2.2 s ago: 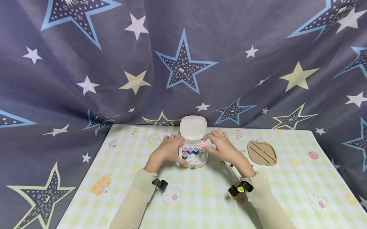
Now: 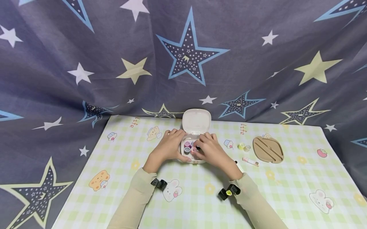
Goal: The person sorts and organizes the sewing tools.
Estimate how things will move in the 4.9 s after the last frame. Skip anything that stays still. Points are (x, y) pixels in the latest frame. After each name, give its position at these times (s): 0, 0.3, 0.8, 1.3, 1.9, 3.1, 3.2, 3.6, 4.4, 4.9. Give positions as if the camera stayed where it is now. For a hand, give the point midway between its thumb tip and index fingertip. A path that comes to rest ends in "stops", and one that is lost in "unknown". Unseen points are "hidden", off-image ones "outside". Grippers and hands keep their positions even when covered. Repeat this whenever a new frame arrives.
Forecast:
yellow thread spool: (241, 147) (241, 147) (241, 147) (241, 147) hidden hidden hidden hidden (237, 145) (228, 138)
right hand: (189, 149) (188, 149) (188, 149) (188, 147) (205, 128) (236, 142) (237, 143) (237, 143) (235, 141) (223, 135)

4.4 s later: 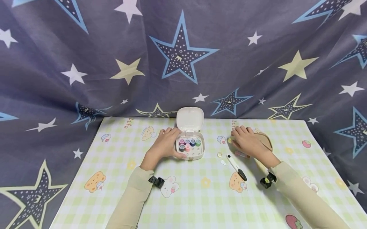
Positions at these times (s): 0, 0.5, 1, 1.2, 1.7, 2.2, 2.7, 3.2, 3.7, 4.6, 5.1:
yellow thread spool: (229, 140) (220, 133) (206, 135) (201, 137) (195, 142) (194, 145) (194, 146) stops
right hand: (227, 137) (216, 131) (202, 133) (198, 135) (192, 140) (190, 143) (190, 145) stops

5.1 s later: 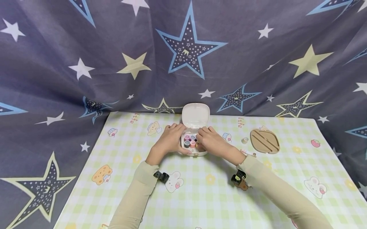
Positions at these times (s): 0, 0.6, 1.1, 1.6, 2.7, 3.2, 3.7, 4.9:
right hand: (194, 143) (194, 143) (194, 143) (194, 143) (223, 129) (237, 134) (241, 137) (240, 138)

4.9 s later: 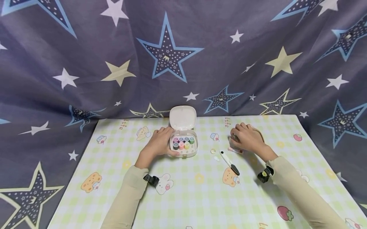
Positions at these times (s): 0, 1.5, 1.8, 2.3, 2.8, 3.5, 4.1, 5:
gray thread spool: (234, 138) (210, 136) (204, 137) (195, 140) (194, 142) (192, 144) stops
right hand: (227, 137) (207, 133) (199, 135) (191, 138) (189, 141) (187, 144) stops

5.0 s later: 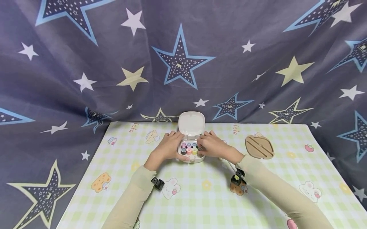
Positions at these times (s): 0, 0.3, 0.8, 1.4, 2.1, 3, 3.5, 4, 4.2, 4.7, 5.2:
brown insert tray: (259, 147) (259, 147) (259, 147) (259, 147) hidden (258, 147) (258, 147) (257, 147) (258, 147) (257, 147) (252, 142)
right hand: (195, 150) (195, 150) (196, 150) (194, 147) (231, 129) (252, 142) (251, 142) (251, 143) (251, 143) (251, 142) (247, 140)

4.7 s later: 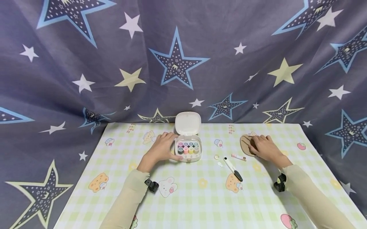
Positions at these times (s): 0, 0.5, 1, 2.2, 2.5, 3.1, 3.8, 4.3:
brown insert tray: (252, 146) (247, 141) (230, 135) (192, 144) (188, 145) stops
right hand: (246, 141) (242, 139) (224, 132) (188, 142) (185, 143) (183, 144) stops

